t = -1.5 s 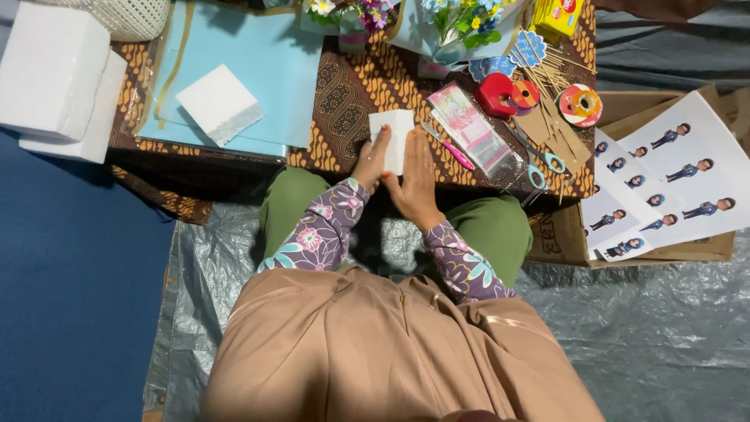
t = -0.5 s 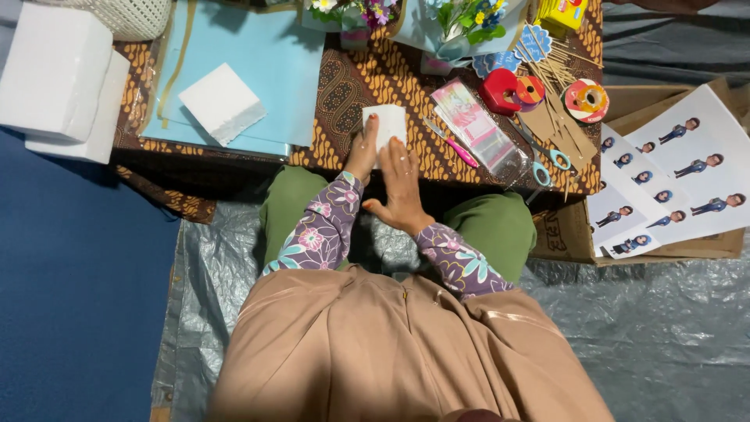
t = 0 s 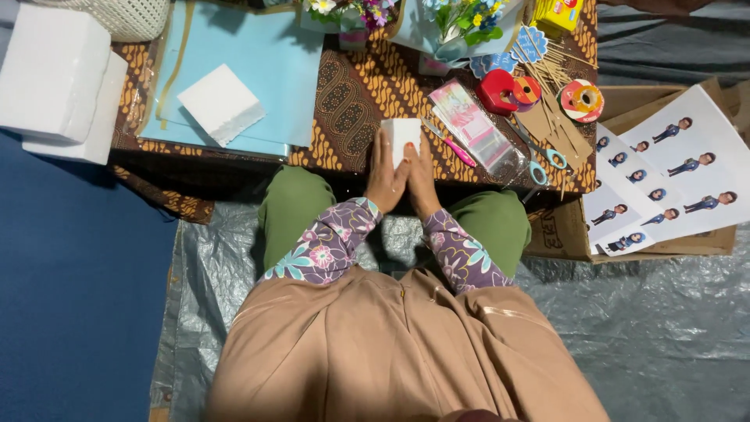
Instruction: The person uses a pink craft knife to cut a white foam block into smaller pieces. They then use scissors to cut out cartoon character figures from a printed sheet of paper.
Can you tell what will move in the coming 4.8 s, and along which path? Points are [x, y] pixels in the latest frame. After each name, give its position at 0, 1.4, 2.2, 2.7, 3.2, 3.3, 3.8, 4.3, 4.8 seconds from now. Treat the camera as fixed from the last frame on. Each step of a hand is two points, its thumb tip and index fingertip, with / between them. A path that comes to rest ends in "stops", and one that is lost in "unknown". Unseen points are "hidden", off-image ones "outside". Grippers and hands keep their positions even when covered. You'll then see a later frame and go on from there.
small white foam block: [402, 138] [390, 125] stops
square white foam block: [220, 104] [207, 97] [97, 76] [39, 59] [23, 77] stops
light blue wrapping sheet with gold border: [246, 73] [246, 73] [246, 73] [246, 73] [246, 73] [246, 73] [246, 73] [246, 73] [231, 81]
left hand: [409, 162]/[389, 133] [243, 92]/[171, 85] [142, 91]/[59, 55] [61, 78]/outside unknown
right hand: [405, 144]/[415, 124] [426, 133]/[434, 116] [426, 154]/[430, 139] [415, 156]/[423, 142] [410, 153]/[418, 138] [411, 153]/[419, 140] [413, 156]/[421, 142] [354, 158]/[357, 141] [262, 115]/[280, 124]

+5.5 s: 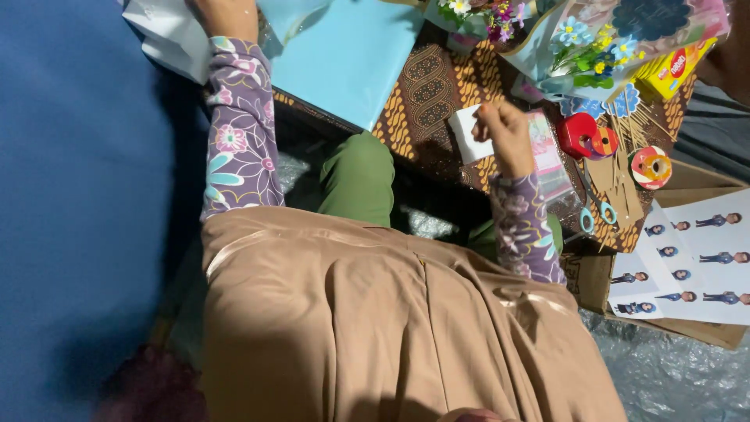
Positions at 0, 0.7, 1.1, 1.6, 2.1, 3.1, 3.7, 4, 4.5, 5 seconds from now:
small white foam block: [469, 134] [469, 134] [469, 134] [476, 125] [476, 145] [476, 113] stops
light blue wrapping sheet with gold border: [335, 46] [330, 48] [321, 32] [317, 24] [315, 30] [329, 42] stops
small light blue paper square: hidden hidden hidden hidden [290, 152] [290, 152] [197, 210] [202, 199] [212, 181] [221, 161]
right hand: [482, 108]/[478, 120] [436, 204]/[437, 197] [463, 197]/[465, 191] [471, 154]/[499, 132] [495, 163]/[492, 156] [458, 141]/[488, 119] [376, 207]/[382, 182] [376, 204]/[378, 186] [385, 219]/[390, 205] [388, 215]/[392, 200]

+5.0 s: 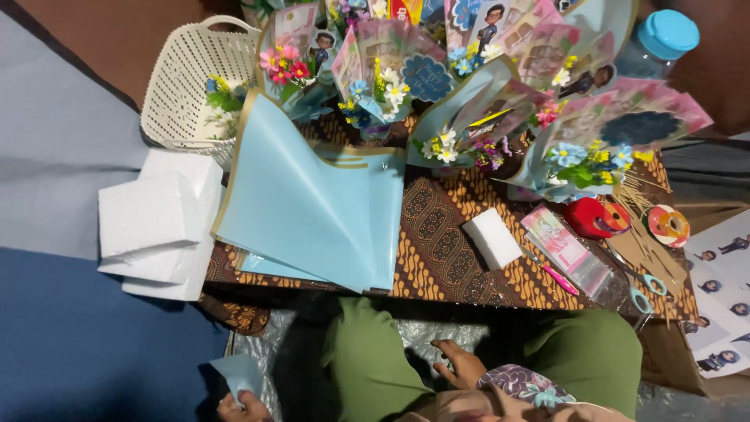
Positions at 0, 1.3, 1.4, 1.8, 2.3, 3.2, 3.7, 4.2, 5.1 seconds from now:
light blue wrapping sheet with gold border: [307, 199] [304, 197] [302, 198] [284, 194] [307, 207] stops
small light blue paper square: [238, 375] [419, 226] [413, 221] hidden hidden hidden hidden hidden hidden
printed sheet with six cartoon figures: [694, 319] [694, 319] [694, 319] [694, 319] [694, 319] [694, 319] [694, 319] [653, 317] [720, 342]
left hand: [240, 393]/[232, 397] [421, 250]/[398, 224] [414, 247]/[389, 220] [382, 215]/[361, 202] [425, 222]/[399, 198] unknown
right hand: [436, 364]/[431, 344] [570, 401]/[576, 380] [571, 400]/[577, 380] [606, 401]/[616, 382] [610, 387]/[655, 365] [687, 370]/[688, 375] [672, 371]/[668, 384] [699, 341]/[700, 364] outside/[749, 379]

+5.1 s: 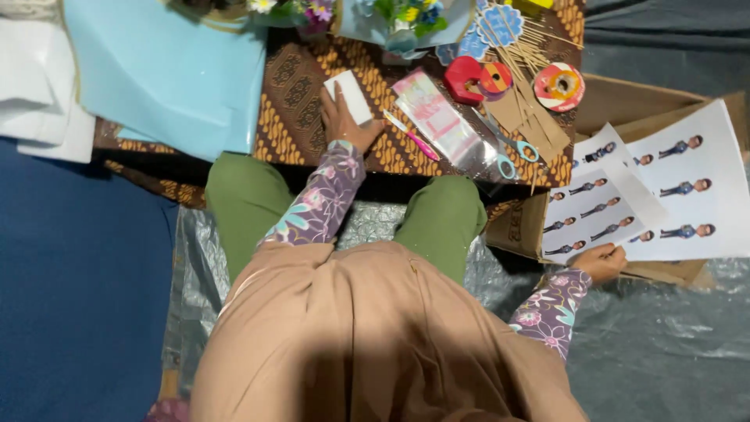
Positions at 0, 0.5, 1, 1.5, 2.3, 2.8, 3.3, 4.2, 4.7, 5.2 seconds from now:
small white foam block: [349, 97] [218, 75] [199, 76] stops
printed sheet with six cartoon figures: [598, 213] [619, 212] [698, 237] [716, 292] [342, 211] [283, 229] [249, 225] [294, 184] [254, 208] [261, 176]
scissors with light blue handles: [504, 147] [504, 147] [504, 147] [504, 147] [504, 147] [508, 144] [504, 140] [501, 130] [505, 153] [505, 153]
pink banknotes in clear plastic sleeves: [441, 120] [441, 120] [441, 120] [441, 120] [441, 120] [441, 120] [441, 120] [441, 120] [431, 104] [440, 99]
left hand: [385, 121]/[335, 81] [243, 107]/[205, 71] [222, 80]/[171, 59] [332, 126]/[318, 99] [279, 212]/[279, 212] [230, 230]/[233, 225] [211, 247]/[224, 232] [229, 204]/[245, 187] [204, 213]/[208, 214] [213, 191]/[219, 173]
right hand: [614, 247]/[612, 246] [662, 236]/[659, 230] outside outside [438, 200]/[441, 192] [515, 165]/[529, 152] [509, 159]/[526, 152] [503, 142]/[508, 140] [439, 120]/[463, 112] [470, 103]/[465, 98]

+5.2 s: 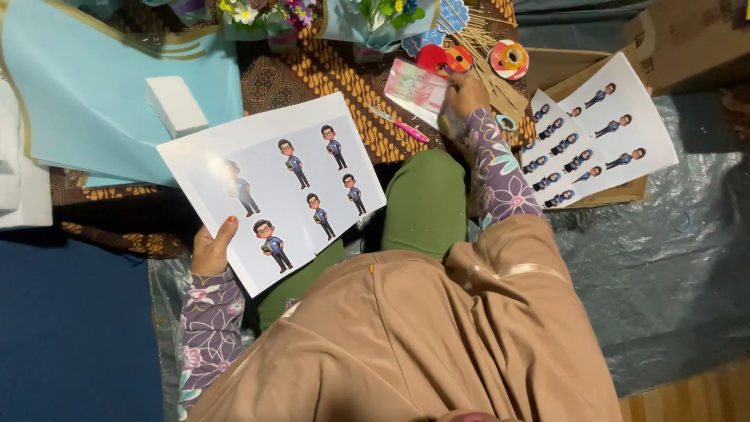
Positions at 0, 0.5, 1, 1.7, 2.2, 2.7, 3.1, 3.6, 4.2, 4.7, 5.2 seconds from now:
printed sheet with six cartoon figures: [278, 193] [276, 189] [268, 198] [250, 221] [251, 240] [274, 206] [373, 185] [394, 170] [414, 167] [422, 156] [433, 158]
scissors with light blue handles: [502, 121] [502, 121] [502, 121] [502, 121] [502, 121] [502, 121] [502, 121] [496, 124] [498, 137] [540, 161] [484, 268]
pink banknotes in clear plastic sleeves: [418, 90] [466, 94] [421, 101] [386, 77] [328, 104] stops
left hand: [232, 219]/[229, 201] [230, 219]/[230, 217] [222, 230]/[221, 226] [195, 255]/[198, 250] [196, 273]/[196, 269] [246, 248]/[250, 230] [298, 204]/[295, 198] [327, 185]/[331, 176] [355, 176]/[355, 171] [360, 166]/[358, 162] [385, 161]/[385, 153]
right hand: [451, 88]/[444, 84] [482, 111]/[484, 100] [435, 117]/[451, 105] [416, 104]/[418, 88] [325, 108]/[346, 81] [383, 161]/[360, 164] [451, 189]/[454, 181] [490, 149]/[500, 129] [503, 140]/[506, 145] [535, 170]/[547, 169] [489, 290]/[483, 289]

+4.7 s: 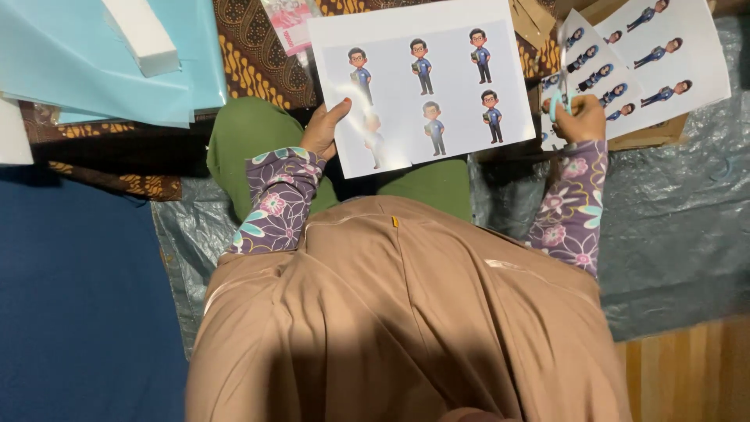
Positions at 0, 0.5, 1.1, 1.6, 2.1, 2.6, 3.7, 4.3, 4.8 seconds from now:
printed sheet with six cartoon figures: [422, 88] [435, 90] [440, 93] [438, 93] [441, 94] [439, 94] [451, 93] [448, 93] [444, 92]
scissors with light blue handles: [561, 94] [480, 216] [462, 190] [459, 190] [458, 185] [458, 184] [454, 184] [452, 184] [448, 186]
left hand: [350, 99]/[350, 96] [379, 94]/[381, 85] [388, 95]/[386, 92] [385, 94]/[385, 91] [389, 96]/[387, 93] [388, 96]/[385, 95] [437, 151]/[438, 164] stops
right hand: [555, 104]/[570, 104] [487, 238]/[481, 237] [466, 211]/[459, 215] [471, 207]/[458, 212] [466, 202]/[454, 209] [464, 202]/[452, 208] [460, 200]/[442, 205] [457, 199]/[444, 207] [449, 200]/[441, 209]

